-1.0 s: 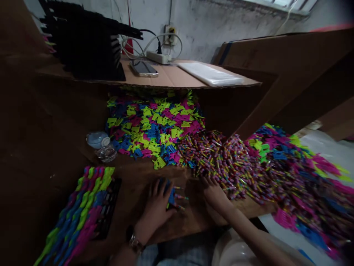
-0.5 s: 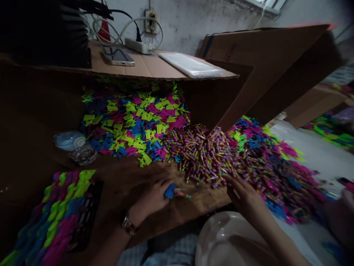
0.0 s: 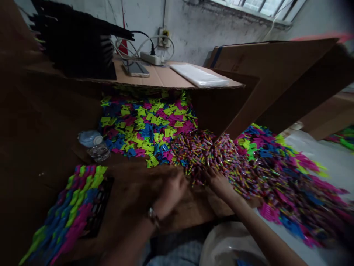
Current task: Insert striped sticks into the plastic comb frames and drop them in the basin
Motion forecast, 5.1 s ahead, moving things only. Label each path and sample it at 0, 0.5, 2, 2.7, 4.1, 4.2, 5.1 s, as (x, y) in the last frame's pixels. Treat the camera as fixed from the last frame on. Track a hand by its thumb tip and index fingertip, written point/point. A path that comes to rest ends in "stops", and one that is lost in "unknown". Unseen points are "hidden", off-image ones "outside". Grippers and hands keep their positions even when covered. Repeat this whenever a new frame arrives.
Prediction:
yellow plastic comb frame: (153, 161) (168, 179) (158, 200) (160, 204) (161, 200) stops
striped stick: hidden (179, 180) (170, 201) (169, 204) (174, 201) stops
right hand: (210, 177)/(200, 172) (181, 180)/(175, 176) (170, 199)/(168, 200) (170, 203)/(171, 202) (196, 174)/(194, 173) (193, 176)/(191, 175) (171, 200)/(170, 199)

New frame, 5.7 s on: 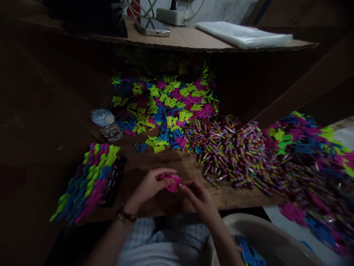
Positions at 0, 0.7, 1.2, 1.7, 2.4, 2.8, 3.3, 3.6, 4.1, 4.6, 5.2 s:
pink plastic comb frame: (171, 182) (168, 170) (168, 170) (168, 170) (168, 170) (168, 170) (168, 170) (168, 170) (168, 170) hidden hidden
striped stick: (182, 186) (180, 173) (180, 173) (180, 173) (180, 173) (180, 173) (180, 173) (180, 173) (180, 173) hidden hidden
blue plastic comb frame: (141, 148) (158, 165) (173, 180) (181, 187) (177, 186) (172, 184) (175, 190) (174, 179) stops
striped stick: hidden (194, 177) (187, 184) (195, 185) (189, 195) (184, 184) (188, 197) (184, 182) (186, 184) stops
yellow plastic comb frame: hidden hidden hidden hidden hidden hidden (159, 148) (159, 148) (159, 147) (175, 169) (175, 178)
striped stick: hidden hidden hidden hidden hidden hidden hidden hidden hidden (188, 174) (185, 181)
left hand: (171, 177)/(173, 170) (158, 164)/(157, 157) (177, 178)/(174, 168) (182, 185)/(181, 175) (180, 190)/(181, 181) (175, 183)/(175, 176) (177, 190)/(177, 182) (165, 159)/(163, 153) (160, 155)/(160, 145) (179, 168)/(177, 165) (180, 176)/(181, 168)
right hand: (182, 187)/(180, 188) (197, 180)/(194, 177) (190, 184)/(188, 182) (196, 187)/(194, 185) (192, 201)/(191, 196) (186, 190)/(185, 188) (192, 196)/(191, 196) (185, 178)/(182, 180) (211, 174)/(203, 169) (191, 176)/(186, 171) (189, 179)/(186, 181)

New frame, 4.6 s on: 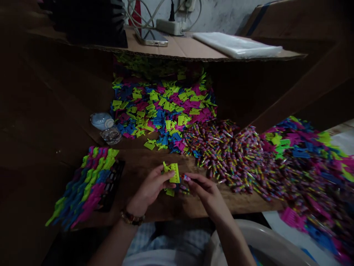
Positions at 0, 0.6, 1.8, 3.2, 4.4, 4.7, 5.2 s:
yellow plastic comb frame: (173, 173) (173, 182) (166, 167) stops
striped stick: (186, 178) (183, 185) (179, 175) (179, 175) hidden hidden hidden
yellow plastic comb frame: (150, 144) (150, 144) (156, 167) (170, 189) (174, 178) stops
blue plastic comb frame: hidden hidden hidden hidden (158, 170) (159, 183) (159, 181)
left hand: (177, 172)/(176, 169) (178, 180)/(179, 172) (154, 159)/(158, 159) (176, 188)/(172, 176) (157, 164)/(158, 163) (164, 187)/(165, 178) (163, 185)/(164, 180)
right hand: (188, 180)/(184, 175) (186, 183)/(184, 185) (211, 164)/(209, 163) (186, 197)/(184, 195) (200, 164)/(198, 163) (175, 183)/(171, 181) (172, 191)/(170, 187)

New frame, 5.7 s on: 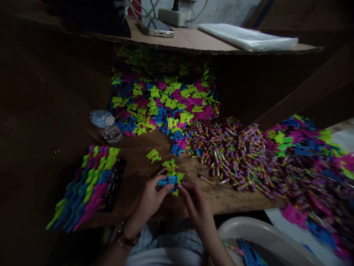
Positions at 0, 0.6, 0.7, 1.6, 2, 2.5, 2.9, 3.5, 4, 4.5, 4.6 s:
blue plastic comb frame: (169, 183) (174, 189) (174, 189) (171, 197) stops
striped stick: (180, 186) (184, 194) (184, 194) hidden hidden hidden (183, 194) (183, 194) hidden hidden hidden
yellow plastic comb frame: (154, 155) (154, 155) (154, 155) (174, 175) (176, 181) (175, 192) (173, 183) (173, 183) hidden hidden hidden
striped stick: hidden hidden hidden (183, 181) (187, 185) (187, 198) (186, 187) (186, 187) hidden hidden hidden
blue plastic comb frame: hidden hidden hidden hidden hidden (178, 149) (178, 148) (171, 156) (186, 176) (186, 180) (185, 180)
striped stick: hidden hidden hidden hidden hidden hidden hidden (200, 169) (194, 181) (194, 185) (192, 185)
left hand: (172, 184)/(171, 180) (175, 193)/(176, 184) (174, 187)/(175, 177) (173, 173)/(170, 167) (179, 182)/(173, 174) (176, 192)/(178, 185) (180, 149)/(176, 144) (173, 157)/(171, 155) (186, 174)/(184, 166) (186, 179)/(185, 173) (185, 179)/(183, 173)
right hand: (184, 189)/(181, 189) (187, 195)/(184, 195) (186, 191)/(183, 193) (184, 183)/(180, 181) (191, 188)/(188, 185) (187, 195)/(184, 195) (211, 173)/(206, 167) (201, 173)/(198, 171) (198, 182)/(193, 178) (199, 187)/(195, 184) (198, 188)/(194, 184)

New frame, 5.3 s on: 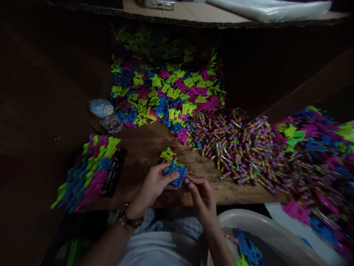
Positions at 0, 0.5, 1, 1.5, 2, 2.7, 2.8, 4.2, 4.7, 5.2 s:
blue plastic comb frame: (177, 174) (173, 180) (173, 182) (176, 188) (171, 184) (169, 185) (169, 184) hidden hidden outside
striped stick: (187, 181) (185, 184) (188, 189) (192, 198) (183, 188) (181, 189) (182, 188) (299, 239) (275, 241) hidden
left hand: (183, 173)/(180, 168) (181, 176)/(178, 170) (180, 180)/(177, 172) (181, 187)/(179, 176) (175, 180)/(173, 174) (174, 183)/(169, 175) (174, 182)/(168, 176) unknown
right hand: (191, 184)/(188, 181) (189, 187)/(186, 184) (191, 193)/(190, 189) (195, 202)/(193, 196) (187, 188)/(185, 186) (182, 193)/(180, 190) (187, 191)/(184, 189) (296, 240)/(279, 222) (273, 245)/(273, 244) outside/(284, 259)

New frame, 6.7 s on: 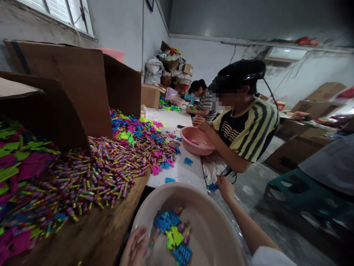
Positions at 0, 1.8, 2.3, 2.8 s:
striped stick: hidden (79, 264) outside outside

